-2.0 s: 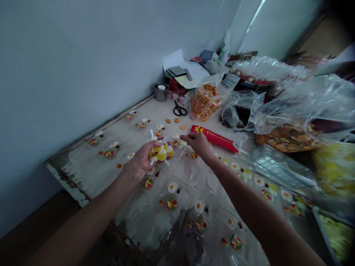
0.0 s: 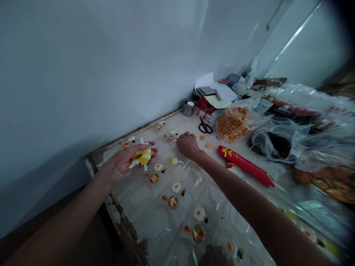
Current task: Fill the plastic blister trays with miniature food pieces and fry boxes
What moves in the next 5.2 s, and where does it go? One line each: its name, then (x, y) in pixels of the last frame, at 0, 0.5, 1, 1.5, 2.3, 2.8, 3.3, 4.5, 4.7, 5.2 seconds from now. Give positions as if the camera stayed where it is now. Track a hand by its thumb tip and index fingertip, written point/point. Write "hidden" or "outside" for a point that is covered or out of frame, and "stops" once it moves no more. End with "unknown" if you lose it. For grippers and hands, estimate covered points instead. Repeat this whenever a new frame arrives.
bunch of miniature yellow popsicles: (143, 157) (135, 159) (130, 152) (132, 169) (101, 180) (130, 179) hidden (143, 183) (152, 183) (138, 180)
miniature yellow popsicle: (174, 161) (175, 152) hidden hidden hidden hidden hidden hidden hidden hidden
left hand: (149, 147)/(154, 143) (139, 148)/(145, 145) (135, 143)/(142, 140) (138, 153)/(139, 153) (99, 167)/(111, 160) (130, 159)/(141, 159) unknown
right hand: (178, 142)/(178, 142) (177, 157)/(172, 152) (166, 127)/(169, 125) (138, 153)/(142, 155) (134, 153)/(134, 153) (124, 166)/(135, 168) (136, 153)/(140, 156) (142, 170)/(146, 168) (147, 166)/(151, 162) (167, 186)/(164, 188)

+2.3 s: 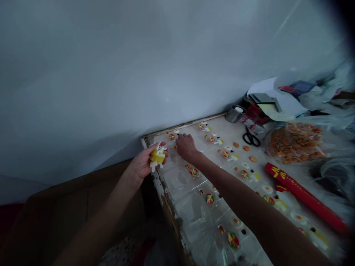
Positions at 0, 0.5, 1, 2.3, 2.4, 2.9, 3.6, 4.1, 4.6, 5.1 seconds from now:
bunch of miniature yellow popsicles: (158, 157) (178, 164) hidden (191, 170) (198, 173) (185, 167) (205, 181) (205, 172) (221, 188) (236, 205)
miniature yellow popsicle: hidden hidden hidden hidden hidden hidden (226, 180) (226, 200) stops
left hand: (159, 146)/(165, 144) (182, 147)/(189, 150) unknown
right hand: (179, 143)/(177, 144) (179, 151)/(185, 156) (191, 143)/(192, 147) (195, 159)/(196, 158) (201, 156)/(201, 155) (206, 181)/(202, 182) (227, 186)/(222, 184) (228, 202)/(229, 202) (243, 209)/(234, 202) (250, 265)/(244, 255)

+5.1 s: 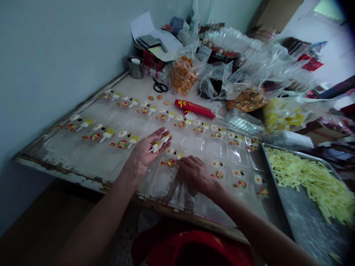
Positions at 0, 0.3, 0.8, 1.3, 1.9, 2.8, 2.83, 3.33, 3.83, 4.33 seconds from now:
bunch of miniature yellow popsicles: (159, 145) (172, 153) (186, 149) (211, 160) (219, 151) hidden hidden hidden hidden hidden
miniature yellow popsicle: (180, 157) (183, 156) (187, 156) (192, 155) stops
miniature yellow popsicle: hidden hidden (209, 161) (213, 163) (220, 166) stops
left hand: (163, 138)/(164, 129) (176, 148)/(180, 137) (191, 136)/(195, 136) (215, 136)/(220, 143) (225, 134)/(233, 138) (256, 135)/(254, 135) (250, 134)/(248, 133) (282, 115)/(276, 114) (303, 112)/(299, 113) (295, 182)/(296, 185)
right hand: (182, 169)/(178, 167) (182, 159)/(178, 151) (212, 173)/(207, 171) (221, 152)/(221, 157) (236, 174)/(229, 174) (258, 175)/(256, 170) (255, 176)/(253, 171) (270, 173)/(264, 173) (332, 212)/(324, 206) outside

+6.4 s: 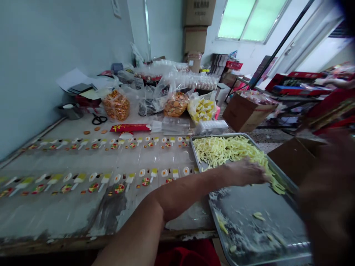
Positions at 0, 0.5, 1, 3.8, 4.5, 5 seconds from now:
stack of red fry boxes: (130, 129) (130, 129) (135, 126) (169, 139) (177, 141) (177, 141)
red fry box: hidden hidden hidden (224, 218) (209, 183) (206, 169)
bunch of miniature fries: hidden hidden hidden hidden (252, 172) (257, 207)
left hand: (254, 175)/(257, 179) (166, 133)/(172, 126) (133, 132)/(140, 124) (170, 156)/(171, 141) (204, 191)/(220, 166) (215, 180)/(211, 155)

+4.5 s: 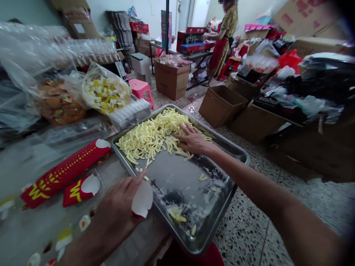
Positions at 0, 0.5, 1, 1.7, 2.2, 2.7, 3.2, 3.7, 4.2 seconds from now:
red fry box: (142, 200) (132, 185) (124, 196) (115, 211) (151, 177) (179, 166) (155, 173) (192, 173) (192, 157)
bunch of miniature fries: (185, 146) (199, 177) (185, 178) (179, 177) (164, 168) (188, 170) (149, 170) (170, 162) (187, 155)
left hand: (144, 209)/(145, 171) (147, 191)/(134, 159) (143, 204)/(126, 168) (134, 219)/(118, 182) (157, 188)/(155, 164) (187, 178)/(180, 151) (167, 187)/(158, 156) (197, 189)/(193, 161) (204, 172)/(197, 146)
right hand: (182, 145)/(177, 135) (185, 149)/(177, 142) (178, 182)/(183, 185) (171, 181)/(172, 184) (165, 174)/(167, 173) (192, 178)/(185, 177) (182, 207)/(182, 210) (201, 170)/(200, 170) (202, 162)/(201, 158)

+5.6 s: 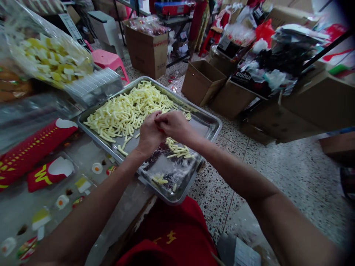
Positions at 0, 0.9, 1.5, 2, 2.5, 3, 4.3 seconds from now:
red fry box: (159, 121) (132, 128) (148, 143) (163, 131) (154, 129) (143, 126) (151, 146)
bunch of miniature fries: hidden (127, 128) (144, 141) (143, 137) (141, 132) (139, 126) (149, 138)
left hand: (171, 131)/(165, 114) (147, 139)/(134, 116) (155, 154)/(149, 129) (171, 137)/(163, 122) unknown
right hand: (162, 124)/(157, 128) (174, 135)/(175, 135) (174, 135)/(172, 134) (163, 128)/(162, 133) (154, 123)/(151, 117) (183, 151)/(179, 150) (154, 141)/(153, 141)

